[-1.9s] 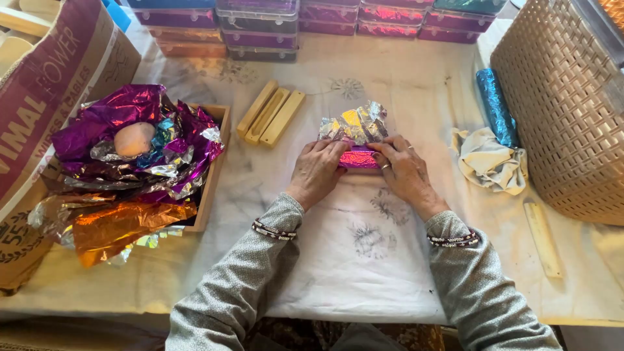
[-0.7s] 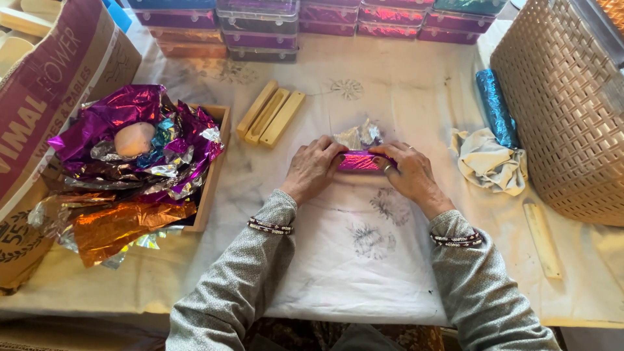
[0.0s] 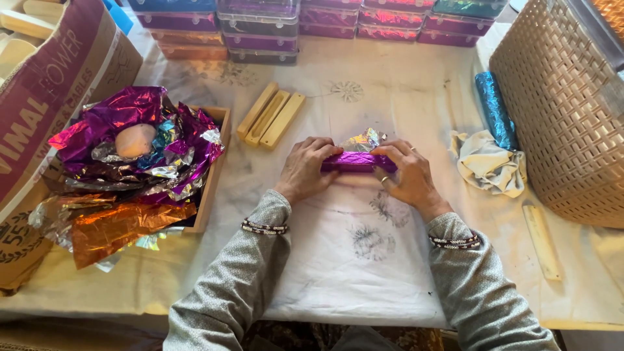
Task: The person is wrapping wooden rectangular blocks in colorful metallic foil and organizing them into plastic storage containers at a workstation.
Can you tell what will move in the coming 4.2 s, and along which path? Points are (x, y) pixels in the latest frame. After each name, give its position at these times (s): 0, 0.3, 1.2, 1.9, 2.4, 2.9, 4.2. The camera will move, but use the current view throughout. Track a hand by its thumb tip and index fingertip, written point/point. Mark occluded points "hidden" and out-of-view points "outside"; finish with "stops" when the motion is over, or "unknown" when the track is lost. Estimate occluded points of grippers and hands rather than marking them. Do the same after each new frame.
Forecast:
right hand: (376, 170)/(374, 152) (378, 163)/(372, 152) (375, 171)/(372, 155) (378, 156)/(373, 151) (378, 161)/(373, 155) (384, 158)/(379, 155) (374, 173)/(373, 148)

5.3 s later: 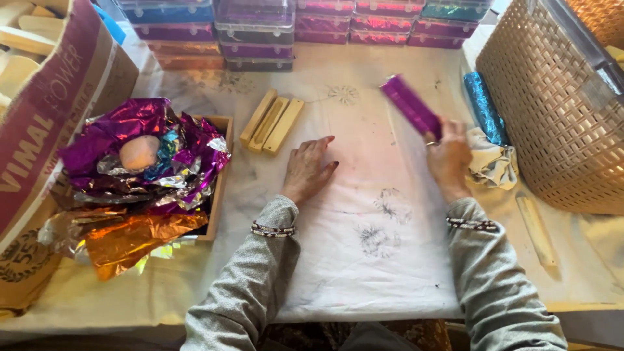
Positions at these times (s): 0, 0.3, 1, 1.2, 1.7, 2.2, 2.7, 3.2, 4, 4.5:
wooden block wrapped in purple foil: (412, 107) (473, 97) (467, 109) stops
grooved wooden block half: (268, 124) (268, 124) (268, 124) (268, 124) (272, 118) (353, 150) (353, 151) (352, 176) stops
wooden block half with a small hole: (284, 126) (284, 126) (284, 126) (284, 126) (288, 120) (358, 163) (355, 168) (356, 160) (354, 171) (356, 169)
left hand: (335, 165)/(330, 136) (336, 168)/(333, 143) (337, 168)/(336, 152) (332, 160)/(330, 146) (287, 144)/(278, 125) (344, 165)/(346, 156) (325, 156)/(323, 153) (323, 149)/(329, 151) (344, 178)/(340, 167) (345, 179)/(354, 156)
right hand: (427, 131)/(440, 118) (475, 119)/(491, 113) (417, 140)/(422, 133) (368, 169)/(366, 154) (369, 169)/(367, 154) (371, 169)/(369, 147) (368, 175)/(367, 157) (370, 168)/(373, 151) (360, 183)/(361, 164) (362, 183)/(361, 158)

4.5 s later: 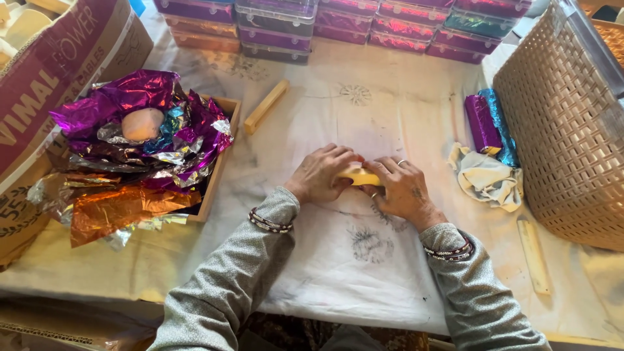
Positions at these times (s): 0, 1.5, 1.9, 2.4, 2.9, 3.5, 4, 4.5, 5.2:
grooved wooden block half: (359, 179) (359, 179) (353, 179) (346, 176) (325, 184) (325, 184) (325, 184) (325, 184) (341, 176)
wooden block half with a small hole: (360, 174) (360, 169) (354, 169) (348, 166) (334, 173) (334, 173) (334, 173) (334, 173) (346, 167)
purple foil sheet with silver back: hidden hidden hidden hidden hidden (207, 172) (328, 131) (353, 129) (340, 139)
left hand: (347, 182)/(359, 159) (346, 159)/(347, 144) (218, 100)/(212, 91) (176, 128)/(154, 106) (182, 130)/(157, 107) (179, 130)/(157, 109) (174, 130)/(155, 111) (162, 109)/(148, 97) (326, 145)/(331, 145)
right hand: (364, 189)/(366, 163) (385, 162)/(384, 148) (386, 161)/(384, 160) (379, 166)/(382, 155) (230, 171)/(234, 167) (235, 179)/(224, 180) (357, 172)/(350, 165) (362, 170)/(359, 162) (357, 175)/(355, 165)

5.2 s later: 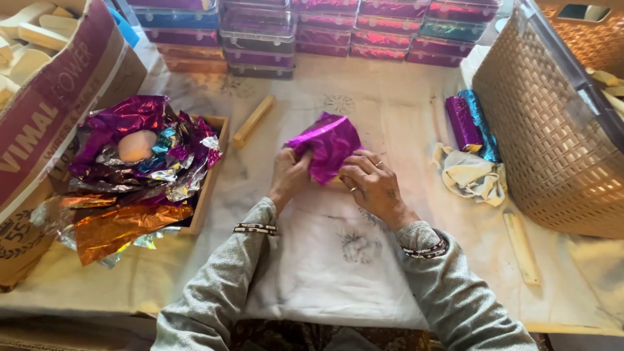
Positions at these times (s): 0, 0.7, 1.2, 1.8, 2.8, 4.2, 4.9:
grooved wooden block half: (321, 178) (336, 171) (363, 142) (360, 158) (337, 173) hidden hidden
wooden block half with a small hole: (326, 169) (337, 163) (369, 135) (364, 150) (337, 167) hidden hidden
purple foil sheet with silver back: (327, 144) (288, 141) (314, 146) (337, 164) (339, 150) (340, 163) (342, 165)
left hand: (314, 151)/(319, 150) (306, 168)/(301, 149) (315, 175)/(325, 170) (325, 180)/(322, 182) (330, 193)/(332, 160) (327, 162)/(325, 164) (322, 174)/(325, 168)
right hand: (345, 178)/(342, 168) (348, 179)/(353, 156) (372, 155)/(387, 136) (371, 169)/(383, 151) (354, 175)/(349, 153) (360, 168)/(354, 162) (364, 164)/(358, 160)

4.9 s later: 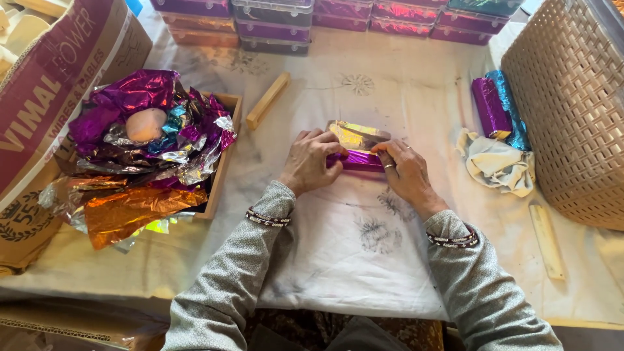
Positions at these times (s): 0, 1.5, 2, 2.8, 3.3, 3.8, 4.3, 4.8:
purple foil sheet with silver back: (358, 152) (360, 156) (354, 154) (356, 161) (355, 158) (353, 160) (354, 158) (352, 164)
left hand: (336, 161)/(340, 155) (337, 147)/(342, 147) (336, 164)/(341, 146) (336, 153)/(333, 153) (333, 165)/(341, 150) (335, 155)/(338, 149) (340, 166)/(340, 150) (337, 161)/(339, 152)
right hand: (382, 152)/(376, 148) (388, 148)/(383, 142) (371, 166)/(373, 149) (377, 153)/(377, 153) (369, 165)/(368, 150) (374, 157)/(369, 152) (371, 161)/(372, 149) (371, 163)/(371, 156)

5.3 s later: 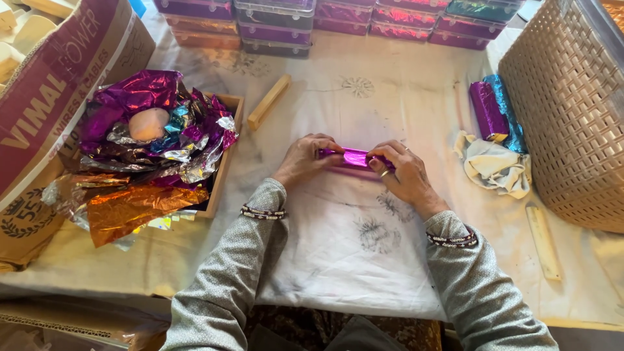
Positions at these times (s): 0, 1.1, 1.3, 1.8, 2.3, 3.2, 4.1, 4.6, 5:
purple foil sheet with silver back: (354, 159) (354, 154) (365, 140) (490, 96) (503, 104) hidden hidden hidden hidden
grooved wooden block half: (269, 101) (269, 101) (269, 101) (269, 101) (269, 101) (269, 101) (272, 105) (377, 158) (377, 156)
left hand: (338, 157)/(341, 151) (333, 149)/(334, 141) (338, 148)/(334, 126) (337, 160)/(336, 144) (337, 163)/(337, 147) (336, 162)/(336, 144) (285, 134)/(275, 115) (346, 167)/(355, 166) (343, 163)/(352, 158)
right hand: (372, 161)/(372, 153) (373, 168)/(370, 143) (382, 161)/(383, 136) (492, 114)/(511, 103) (500, 123)/(524, 113) (540, 243)/(544, 222) (544, 242)/(544, 224) (540, 238)/(539, 220) (451, 168)/(449, 157)

